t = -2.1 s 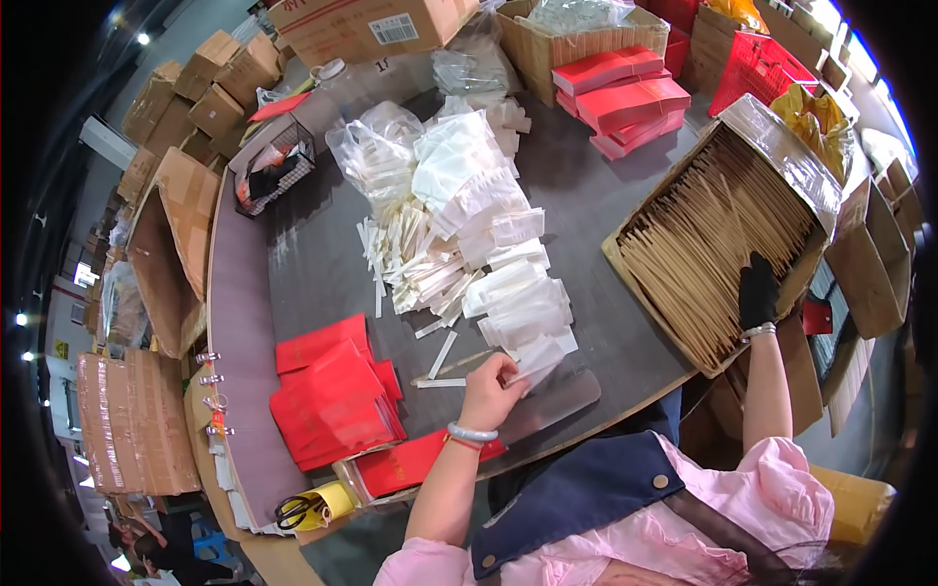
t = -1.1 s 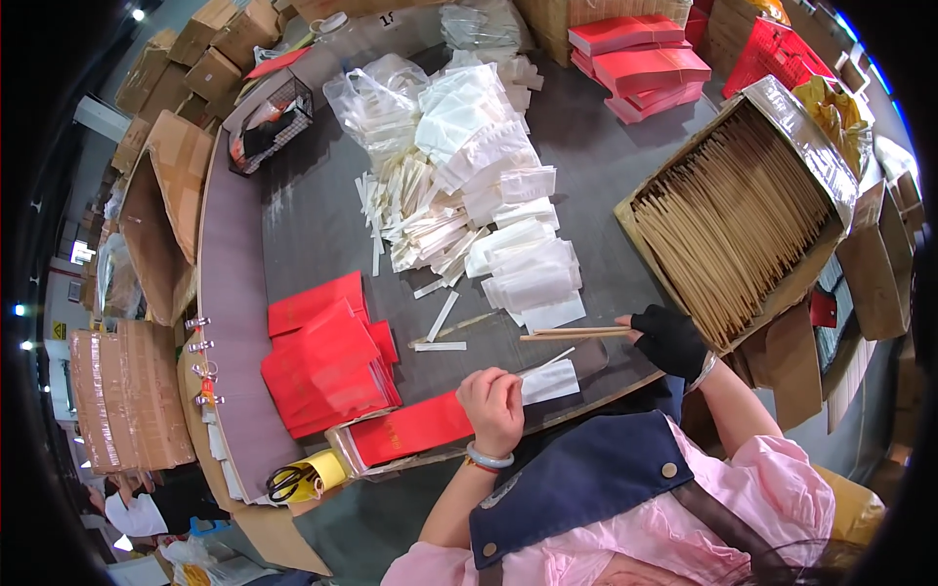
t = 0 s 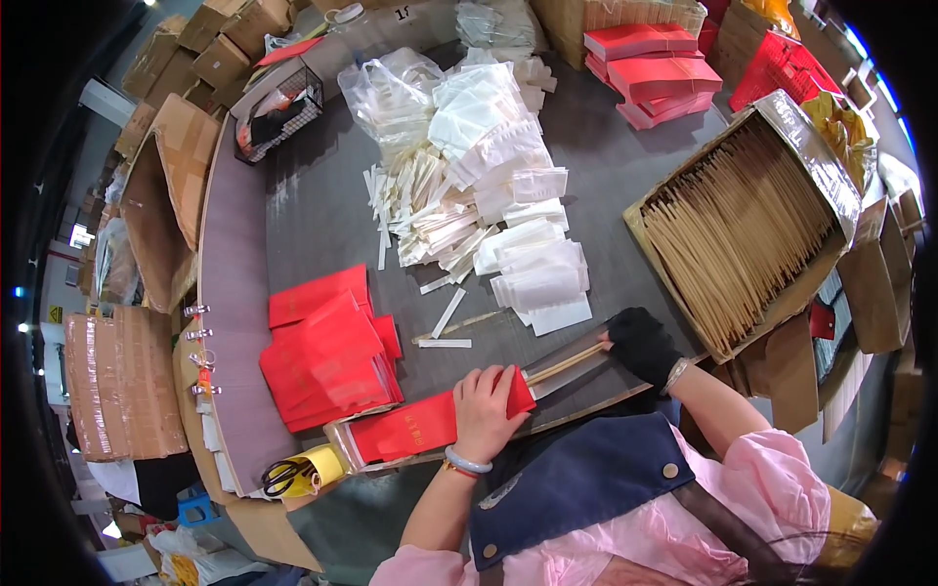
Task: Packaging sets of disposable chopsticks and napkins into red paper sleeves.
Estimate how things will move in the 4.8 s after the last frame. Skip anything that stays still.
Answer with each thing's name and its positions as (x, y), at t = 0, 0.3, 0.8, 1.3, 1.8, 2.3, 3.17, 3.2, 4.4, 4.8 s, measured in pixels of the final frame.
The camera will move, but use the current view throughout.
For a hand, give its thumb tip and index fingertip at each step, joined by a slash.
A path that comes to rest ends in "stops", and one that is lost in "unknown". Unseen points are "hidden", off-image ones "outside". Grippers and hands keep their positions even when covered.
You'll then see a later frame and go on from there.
flat metal guide blade: (572, 369) (572, 369) (559, 362) (568, 376) (530, 390) (584, 371) stops
red paper sleeve: (437, 419) (442, 412) (337, 366) stops
red paper sleeve: hidden hidden (470, 406) (417, 422) (447, 422) (447, 422) (447, 422) (447, 422) (424, 424) (437, 421)
pair of wooden chopsticks: hidden hidden hidden hidden hidden hidden (680, 263) (668, 279) (575, 368) (564, 366)
white folded napkin: hidden hidden hidden hidden hidden hidden (549, 296) (549, 296) (548, 379) hidden
white toothpick packet: (446, 343) (446, 343) (446, 343) (446, 343) (446, 343) (461, 331) hidden hidden hidden hidden
left hand: (526, 413)/(514, 369) (527, 399)/(532, 367) (464, 385)/(443, 367) (503, 395)/(458, 370) (462, 373)/(446, 351) (448, 341)/(447, 340) (529, 311)/(524, 302) (529, 312)/(525, 303) (525, 408)/(518, 385) (527, 411)/(514, 370)
right hand: (595, 355)/(597, 348) (545, 391)/(544, 356) (573, 389)/(571, 340) (597, 393)/(576, 355) (545, 390)/(533, 341) (744, 261)/(751, 255) (681, 298)/(675, 291) (665, 306)/(658, 300) (626, 364)/(615, 351) (605, 349)/(605, 342)

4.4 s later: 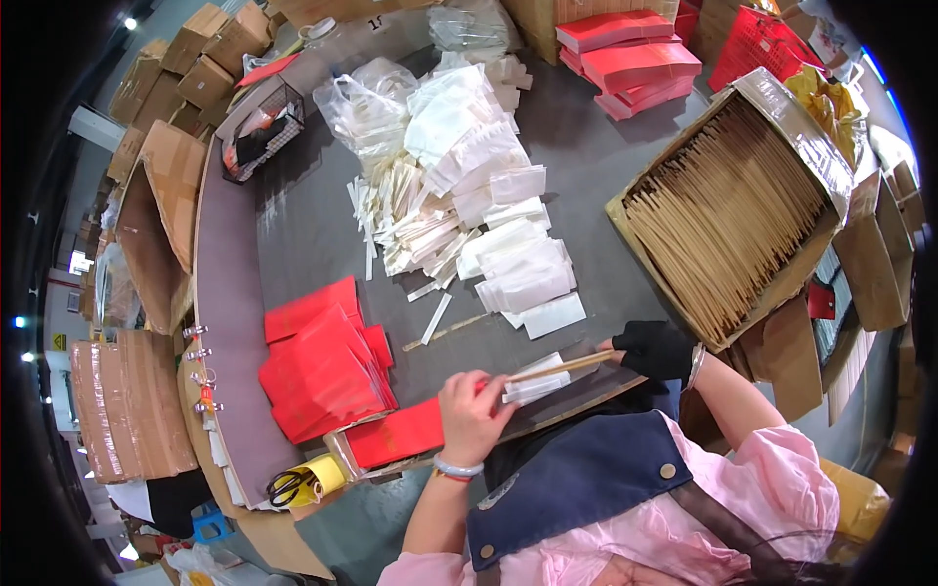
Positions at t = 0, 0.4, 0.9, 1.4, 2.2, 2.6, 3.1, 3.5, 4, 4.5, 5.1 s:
flat metal guide blade: (575, 366) (575, 366) (542, 363) (559, 372) (544, 384) (549, 370) (549, 370) (549, 370) (549, 370) (543, 372) (562, 364)
red paper sleeve: (413, 431) (428, 427) (387, 413) (330, 382) (330, 382) (330, 382) (330, 382) (330, 382) (330, 382) (330, 382) hidden
red paper sleeve: hidden hidden hidden (393, 427) (399, 427) (429, 430) (429, 430) (429, 430) (420, 427) (420, 425) (325, 387)
pair of wooden chopsticks: hidden hidden hidden hidden hidden hidden hidden (612, 285) (543, 365) hidden hidden
white folded napkin: (554, 315) (554, 315) (554, 315) (554, 315) (554, 315) (554, 315) (553, 314) (540, 374) hidden hidden hidden
left hand: (515, 409)/(507, 387) (519, 412)/(502, 373) (470, 404)/(471, 389) (493, 398)/(445, 373) (496, 400)/(445, 372) (421, 334)/(415, 332) (531, 328)/(523, 315) (520, 392)/(509, 373) (512, 410)/(489, 372) (510, 414)/(517, 390) (494, 397)/(446, 375)
right hand: (615, 359)/(604, 347) (594, 345)/(594, 338) (567, 392)/(566, 350) (573, 396)/(573, 349) (546, 414)/(541, 372) (632, 287)/(638, 254) (724, 246)/(727, 238) (659, 298)/(655, 281) (578, 347)/(577, 339) (560, 393)/(550, 357) (588, 379)/(580, 338)

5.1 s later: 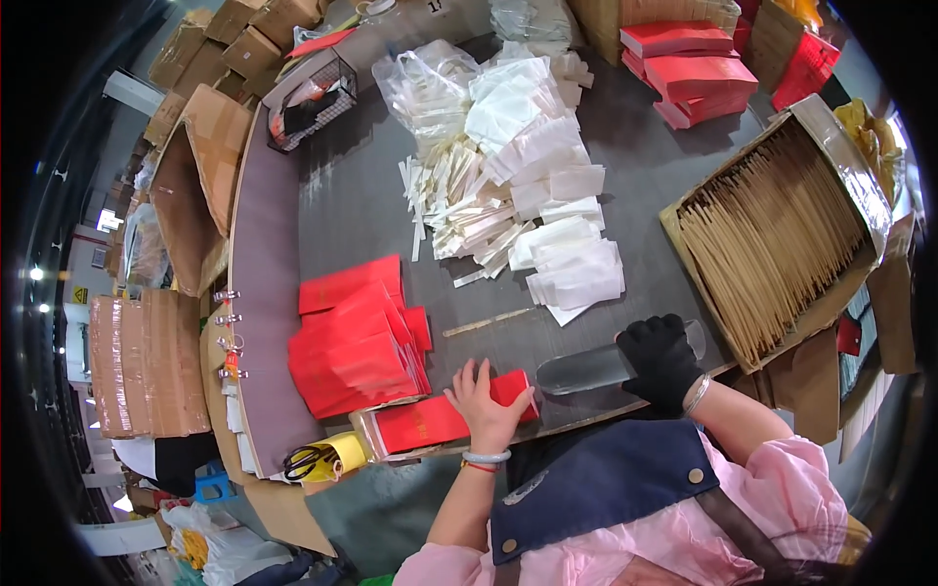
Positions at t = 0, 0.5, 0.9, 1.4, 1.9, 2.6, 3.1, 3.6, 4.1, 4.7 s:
flat metal guide blade: (604, 366) (567, 384) (592, 375) stops
red paper sleeve: (440, 416) (456, 440) (456, 440) (456, 440) (456, 440) (456, 440) (456, 440) (456, 440) (457, 421) (460, 416)
white folded napkin: hidden hidden hidden hidden hidden (550, 252) (559, 355) (575, 376) (570, 376) hidden
white toothpick packet: (471, 278) (471, 278) (507, 319) (511, 245) hidden hidden hidden hidden hidden hidden
left hand: (529, 392)/(484, 364) (495, 334)/(467, 305) (491, 334)/(486, 334) (497, 258)/(494, 257) (497, 276)/(491, 274) (520, 252)/(516, 253) (530, 361)/(532, 357) (561, 397)/(553, 382) (533, 419)/(519, 376) (548, 399)/(538, 358)
right hand: (626, 385)/(624, 343) (597, 360)/(602, 321) (643, 324)/(649, 299) (639, 324)/(643, 301) (645, 323)/(649, 301) (764, 270)/(771, 254) (767, 261)/(772, 253) (770, 262)/(774, 260) (628, 370)/(615, 358) (555, 393)/(554, 372)

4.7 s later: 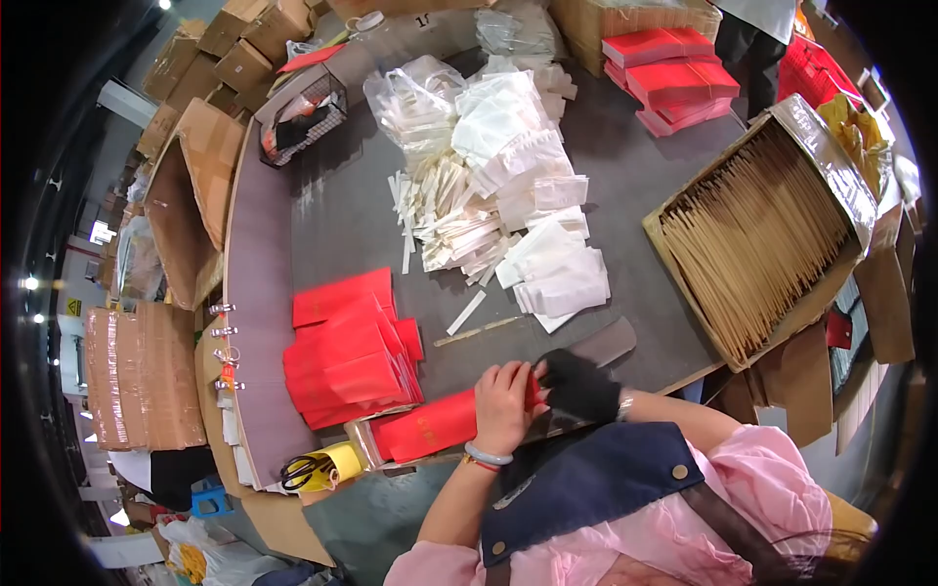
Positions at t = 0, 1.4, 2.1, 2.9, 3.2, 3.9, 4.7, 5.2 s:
flat metal guide blade: (601, 347) (577, 382) (602, 375) stops
red paper sleeve: (451, 420) (348, 384) (348, 384) hidden hidden hidden hidden hidden
pair of wooden chopsticks: hidden hidden hidden (737, 209) (693, 260) (626, 282) (605, 303) (587, 341)
white folded napkin: hidden hidden hidden (574, 300) (574, 300) (576, 302) (568, 371) (574, 381)
white toothpick packet: (466, 312) (466, 312) (511, 311) (574, 324) (574, 323) (577, 352) (579, 388) (572, 378)
left hand: (538, 405)/(527, 365) (524, 401)/(475, 373) (498, 319)/(491, 321) (561, 316)/(544, 299) (556, 319)/(542, 301) (561, 318)/(561, 312) (556, 398)/(555, 392) (548, 392)/(545, 386)
right hand: (543, 399)/(542, 378) (568, 416)/(562, 372) (755, 268)/(766, 255) (757, 267)/(759, 257) (694, 301)/(692, 299) (650, 324)/(647, 321) (648, 335)/(646, 324) (644, 348)/(640, 337)

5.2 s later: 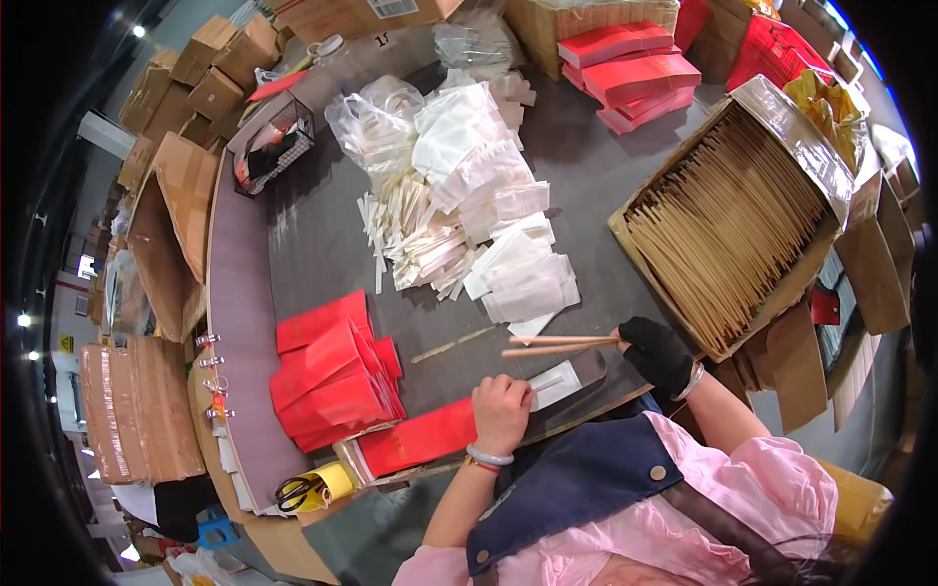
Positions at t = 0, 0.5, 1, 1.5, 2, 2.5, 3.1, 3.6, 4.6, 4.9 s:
flat metal guide blade: (580, 371) (580, 371) (580, 371) (560, 352) (561, 372) (525, 392) (567, 379) stops
red paper sleeve: (429, 434) (426, 435) (443, 427) (355, 404) (328, 399) (328, 399) hidden hidden hidden hidden
red paper sleeve: hidden hidden hidden (454, 424) (421, 437) (441, 429) stops
pair of wooden chopsticks: (563, 344) (564, 382) hidden hidden hidden hidden hidden hidden hidden hidden
white toothpick packet: hidden hidden hidden hidden hidden hidden (404, 289) (492, 331) (641, 362) (710, 436)
left hand: (528, 397)/(525, 392) (507, 430)/(491, 395) (531, 413)/(516, 372) (428, 397)/(435, 382) (507, 404)/(455, 382) (451, 333)/(423, 313) (404, 316)/(406, 315) (482, 344)/(480, 344) (506, 326)/(497, 322) (424, 319)/(418, 318)
right hand: (620, 347)/(616, 336) (619, 366)/(609, 358) (539, 404)/(540, 382) (587, 372)/(584, 330) (587, 394)/(577, 353) (545, 379)/(538, 343) (574, 361)/(574, 331) (649, 315)/(654, 285) (641, 350)/(637, 347) (711, 437)/(713, 440)

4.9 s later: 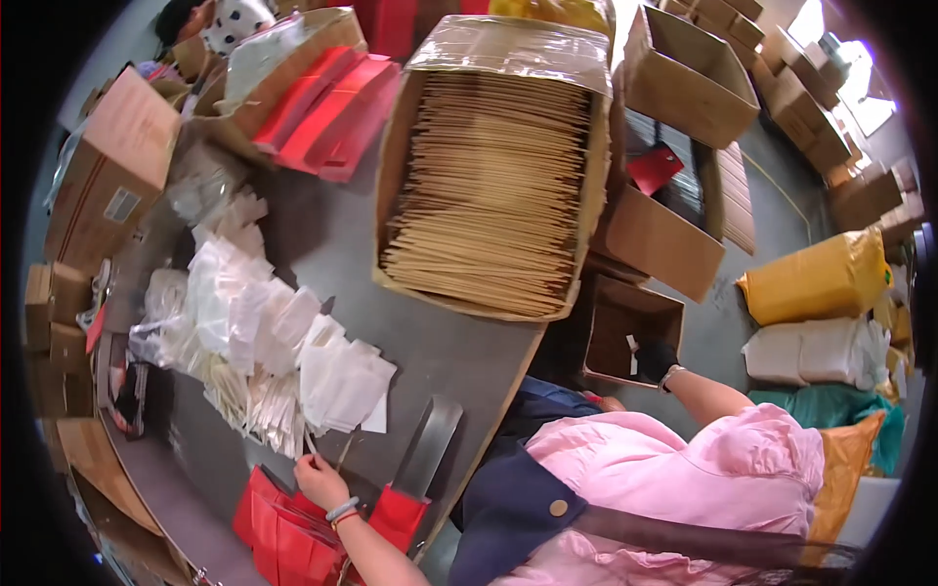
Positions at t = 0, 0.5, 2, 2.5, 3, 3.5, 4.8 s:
flat metal guide blade: (428, 447) (428, 447) (428, 447) (428, 447) (428, 447) (424, 455) (423, 471)
red paper sleeve: (393, 527) (393, 527) (393, 527) (381, 546) (388, 535) (389, 537) (303, 562)
pair of wooden chopsticks: hidden hidden (424, 385) (432, 416) (440, 433) hidden hidden
white toothpick packet: (309, 445) (362, 459) hidden hidden hidden hidden hidden
left hand: (315, 457)/(310, 458) (362, 481)/(360, 480) (427, 473)/(408, 468) (434, 466)/(426, 467) (450, 480)/(407, 462) (443, 488)/(430, 469) (339, 447)/(308, 442)
right hand: (634, 355)/(640, 355) (583, 357)/(580, 364) (474, 342)/(461, 339) (479, 376)/(460, 373) (460, 404)/(450, 400) (456, 460)/(421, 439) (428, 444)/(394, 422)

